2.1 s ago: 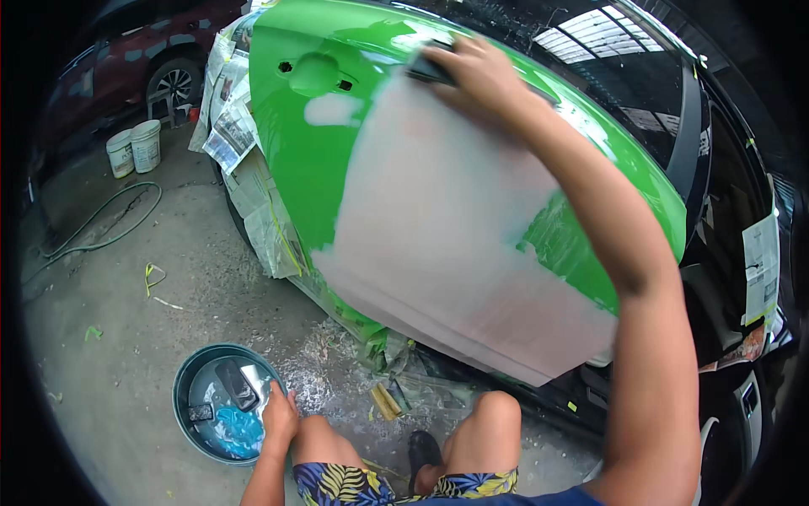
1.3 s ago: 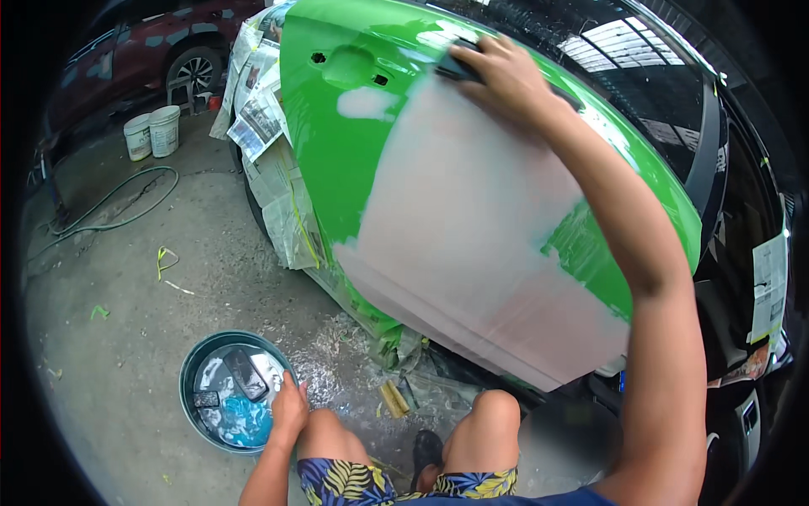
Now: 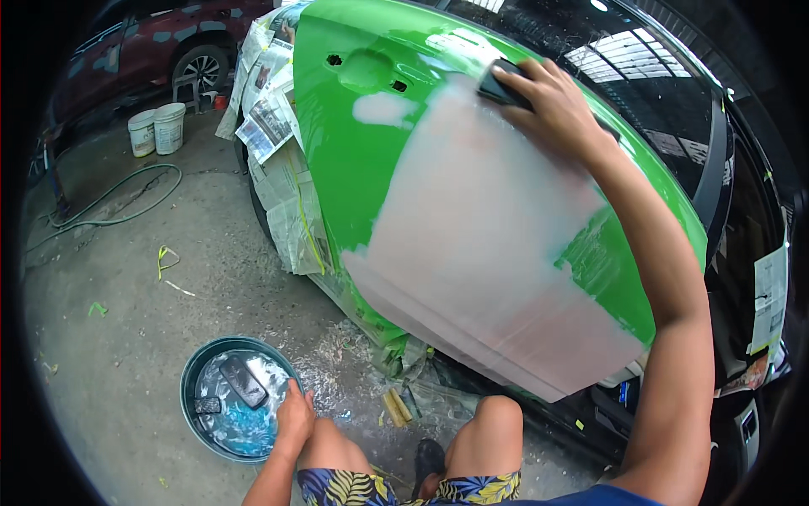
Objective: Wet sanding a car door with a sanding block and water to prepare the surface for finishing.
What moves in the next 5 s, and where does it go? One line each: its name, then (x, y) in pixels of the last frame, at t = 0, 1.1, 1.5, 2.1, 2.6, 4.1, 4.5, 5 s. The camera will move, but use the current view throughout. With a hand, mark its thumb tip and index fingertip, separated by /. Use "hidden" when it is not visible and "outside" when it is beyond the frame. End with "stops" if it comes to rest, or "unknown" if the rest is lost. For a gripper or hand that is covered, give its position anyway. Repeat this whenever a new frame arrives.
long black and green sanding block: (533, 102) (503, 56) (503, 75) (494, 74) (388, 116) outside outside (439, 496)
blue cloth: (245, 424) (245, 424) (245, 424) (245, 424) (245, 424) (521, 37) (665, 257) (527, 126)
left hand: (310, 394)/(294, 385) (314, 389)/(298, 381) (311, 392)/(295, 383) (314, 389)/(298, 378) (310, 384)/(292, 382) (485, 36)/(466, 32) (654, 278)/(669, 267) (496, 139)/(527, 145)
right hand: (508, 107)/(495, 66) (485, 67)/(476, 35) (482, 79)/(471, 45) (477, 84)/(466, 51) (369, 133)/(371, 95) (525, 465)/(513, 465) (511, 479)/(500, 483) (460, 432)/(454, 448)

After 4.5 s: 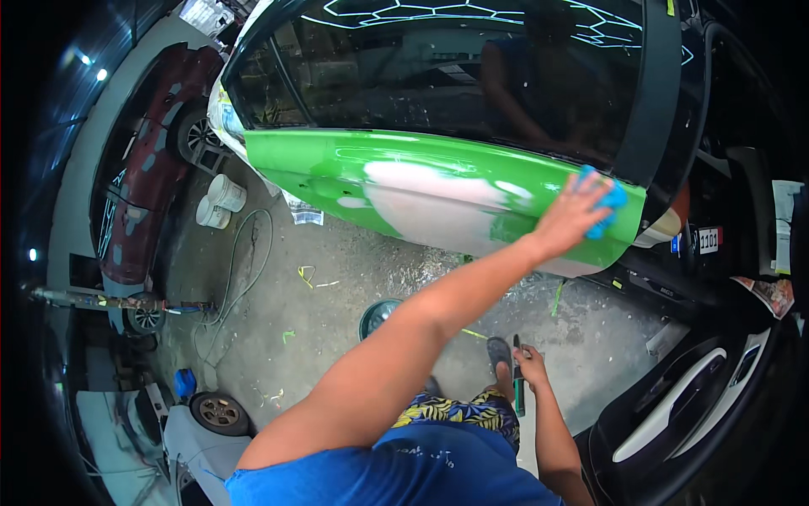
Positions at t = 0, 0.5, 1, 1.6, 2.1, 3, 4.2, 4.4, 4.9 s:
long black and green sanding block: (518, 377) (471, 359) (361, 359) (328, 335) (356, 212) (365, 175) (449, 205) (386, 182) (460, 202)
blue cloth: (602, 201) (435, 171) (341, 143) (517, 167) (383, 151) (403, 73) (419, 89) (409, 83) (398, 87)
left hand: (587, 224)/(606, 211) (417, 180)/(436, 175) (337, 154)/(346, 143) (487, 166)/(509, 185) (364, 154)/(373, 153) (365, 73)/(391, 74) (382, 87)/(410, 91) (374, 82)/(401, 85) (368, 83)/(390, 91)
right hand: (513, 348)/(520, 346) (472, 328)/(484, 330) (372, 332)/(383, 331) (348, 342)/(353, 330) (370, 197)/(399, 219) (382, 157)/(405, 170) (469, 180)/(496, 204) (405, 164)/(429, 178) (485, 180)/(511, 204)

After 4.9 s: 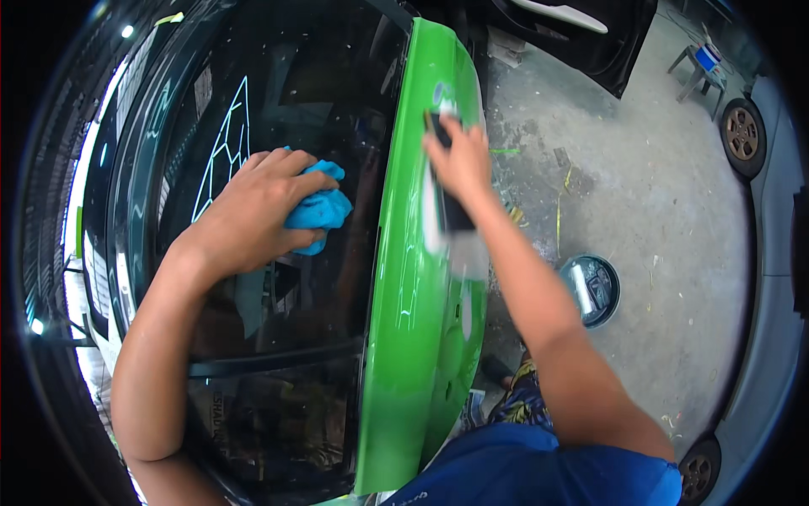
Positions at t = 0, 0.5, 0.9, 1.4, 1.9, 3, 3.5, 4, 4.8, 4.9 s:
long black and green sanding block: (450, 175) (462, 122) (463, 117) (431, 171) (429, 175) (455, 181) (467, 155) (461, 161) (463, 158) (465, 131)
blue cloth: (317, 206) (327, 201) (332, 204) (312, 218) (312, 216) (325, 195) (334, 183) (332, 190) (334, 198) (336, 195)
left hand: (307, 232)/(330, 183) (316, 235)/(343, 180) (324, 237)/(347, 184) (303, 253)/(326, 200) (308, 246)/(325, 200) (320, 222)/(339, 175) (322, 209)/(349, 159) (320, 216)/(349, 164) (322, 226)/(349, 172) (326, 227)/(353, 174)
right hand: (426, 141)/(445, 119) (439, 90)/(457, 75) (440, 87)/(457, 72) (407, 143)/(424, 119) (404, 142)/(421, 119) (432, 148)/(450, 127) (442, 122)/(461, 102) (440, 130)/(457, 108) (441, 123)/(461, 105) (446, 97)/(464, 82)

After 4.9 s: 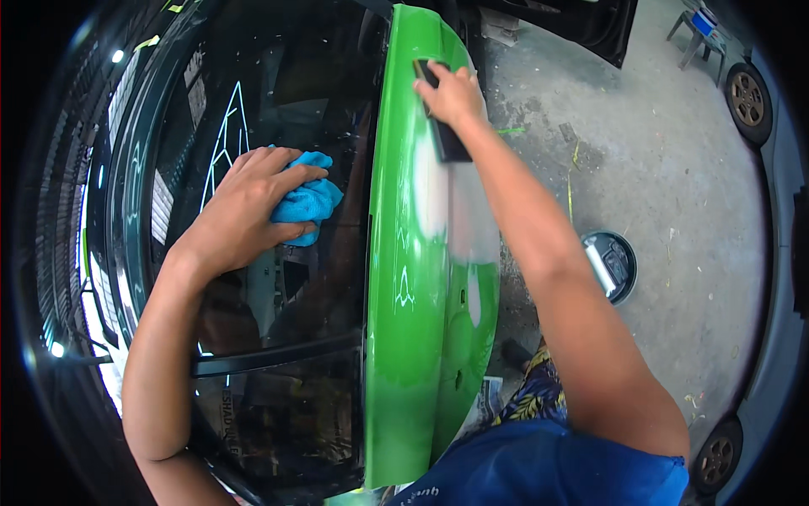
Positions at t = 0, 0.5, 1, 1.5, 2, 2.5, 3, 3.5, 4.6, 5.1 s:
long black and green sanding block: (442, 113) (416, 225) (431, 249) (438, 171) (426, 258) (442, 225) (447, 144) (452, 91) (419, 189) (418, 222)
blue cloth: (306, 196) (285, 212) (300, 199) (308, 190) (290, 207) (301, 196) (310, 192) (312, 198) (287, 212) (281, 213)
left hand: (300, 229)/(320, 172) (282, 238)/(295, 190) (293, 227)/(311, 174) (299, 218)/(317, 165) (286, 230)/(299, 182) (295, 230)/(317, 175) (301, 221)/(321, 166) (307, 231)/(326, 175) (282, 241)/(298, 186) (277, 246)/(294, 191)
right hand: (417, 81)/(435, 63) (385, 199)/(399, 167) (399, 221)/(412, 186) (407, 142)/(423, 112) (394, 236)/(403, 197) (413, 200)/(422, 162) (414, 113)/(428, 88) (426, 63)/(440, 47) (395, 165)/(408, 139) (393, 196)/(409, 167)

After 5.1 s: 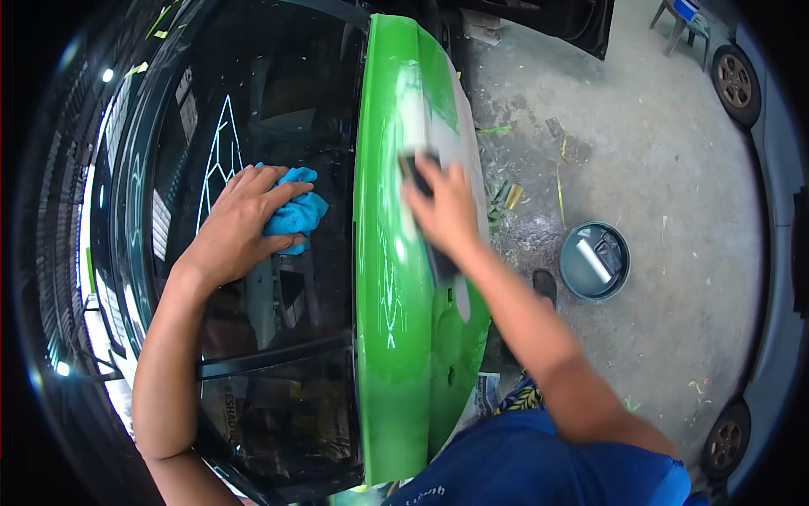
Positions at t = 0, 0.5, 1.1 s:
long black and green sanding block: (431, 216) (429, 220) (434, 196)
right hand: (406, 191)/(421, 162) (403, 195)/(418, 165) (405, 165)/(422, 136)

